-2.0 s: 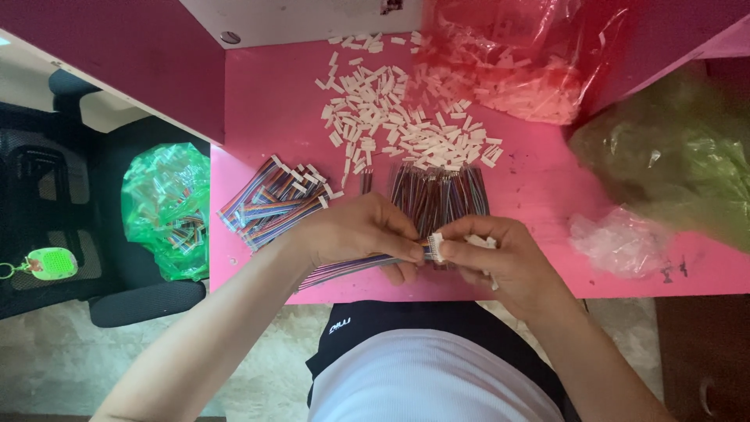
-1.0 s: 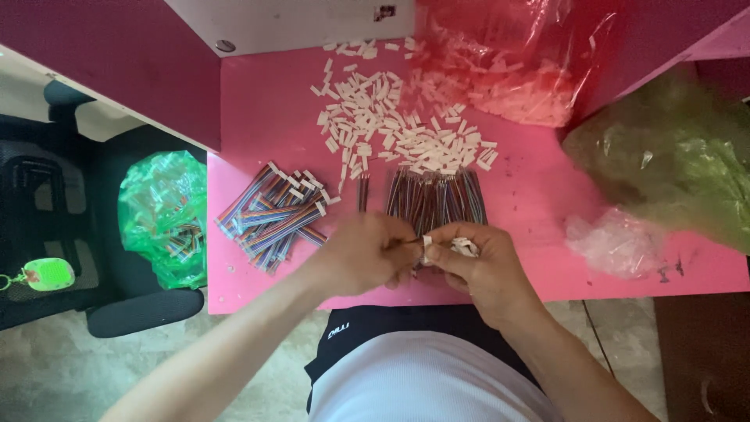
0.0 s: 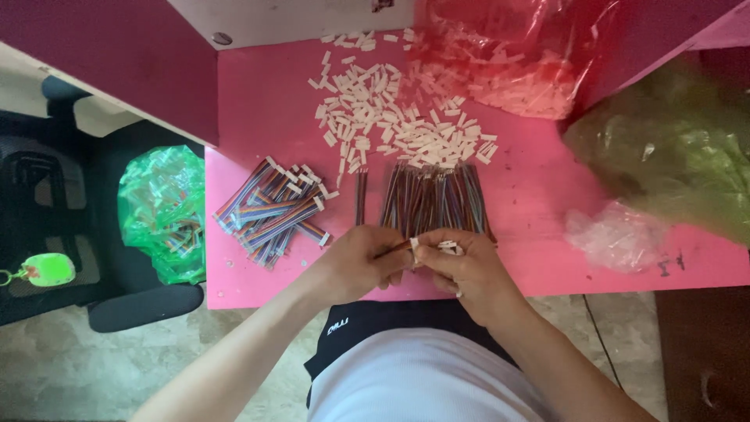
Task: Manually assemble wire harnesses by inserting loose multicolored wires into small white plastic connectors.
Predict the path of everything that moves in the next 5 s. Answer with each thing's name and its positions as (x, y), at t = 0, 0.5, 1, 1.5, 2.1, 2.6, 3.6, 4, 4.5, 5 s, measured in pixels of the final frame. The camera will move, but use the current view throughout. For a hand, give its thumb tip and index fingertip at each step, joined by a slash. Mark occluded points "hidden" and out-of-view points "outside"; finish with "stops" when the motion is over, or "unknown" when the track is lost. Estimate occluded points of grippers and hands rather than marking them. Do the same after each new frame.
multicolored ribbon cable: (381, 253) (289, 218) (277, 217) stops
small white plastic connector: (415, 250) (309, 184) (295, 177) stops
multicolored ribbon cable: hidden (474, 211) (468, 205) (470, 183) (420, 195) (419, 270) (405, 270) (395, 278) (396, 285) (385, 284)
small white plastic connector: hidden hidden hidden hidden hidden hidden (451, 218) (440, 235) (446, 249) (444, 257)
handful of white connectors: (451, 249) (471, 247) (488, 246) (503, 246) (473, 267) (505, 243) (486, 261) (488, 254) (483, 280) (484, 273)
left hand: (406, 257)/(397, 268) (316, 199)/(296, 175) (398, 239)/(396, 222) (441, 239)/(439, 229) (427, 190)/(440, 191) (454, 232)/(458, 235) (439, 229)/(448, 238) (427, 247)/(438, 255) (433, 257)/(444, 263) (429, 262)/(438, 270)
right hand: (427, 247)/(421, 244) (473, 257)/(488, 249) (473, 241)/(488, 242) (492, 222)/(483, 223) (436, 260)/(429, 272) (481, 203)/(456, 218) (480, 202)/(443, 215) (482, 226)/(459, 224) (456, 255)/(438, 243) (452, 270)/(433, 240)

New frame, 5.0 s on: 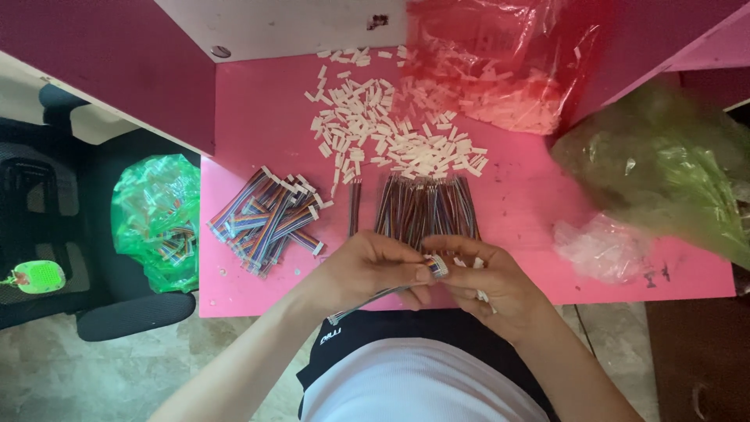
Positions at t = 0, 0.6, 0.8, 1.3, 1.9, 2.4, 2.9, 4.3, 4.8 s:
multicolored ribbon cable: (381, 292) (372, 286) (371, 284) (369, 284) (371, 286) (371, 290) (390, 271) (274, 215) (274, 215)
small white plastic connector: (439, 265) (443, 271) (443, 270) (441, 270) (435, 267) (426, 276) (435, 264) hidden hidden
multicolored ribbon cable: hidden hidden hidden hidden hidden hidden hidden (444, 206) (440, 190)
handful of white connectors: (478, 281) (495, 290) (497, 290) (494, 281) (479, 272) (467, 276) (475, 270) (483, 294) (476, 263)
left hand: (425, 270)/(433, 278) (424, 279)/(422, 290) (426, 278)/(422, 288) (425, 279)/(423, 290) (425, 283)/(422, 292) (414, 280)/(409, 294) (420, 273)/(413, 281) (446, 231)/(459, 233) (448, 240)/(458, 238)
right hand: (447, 278)/(428, 249) (457, 272)/(441, 261) (455, 270)/(439, 260) (450, 269)/(438, 261) (444, 269)/(434, 262) (430, 279)/(427, 275) (442, 265)/(438, 259) (461, 254)/(452, 265) (445, 254)/(442, 267)

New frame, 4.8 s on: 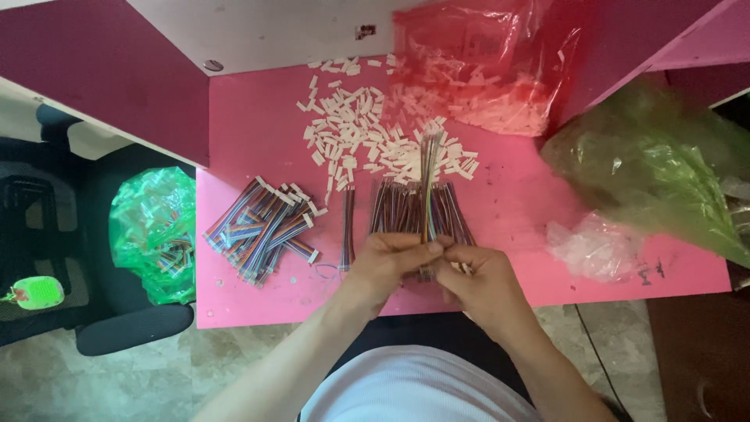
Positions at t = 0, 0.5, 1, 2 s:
multicolored ribbon cable: (427, 199) (404, 283) (407, 296) (398, 303)
left hand: (435, 248)/(446, 246) (425, 233)/(433, 235) (440, 257)/(449, 259) (433, 253)/(438, 263)
right hand: (434, 263)/(432, 276) (469, 244)/(445, 251) (459, 229)/(443, 243) (448, 234)/(428, 238)

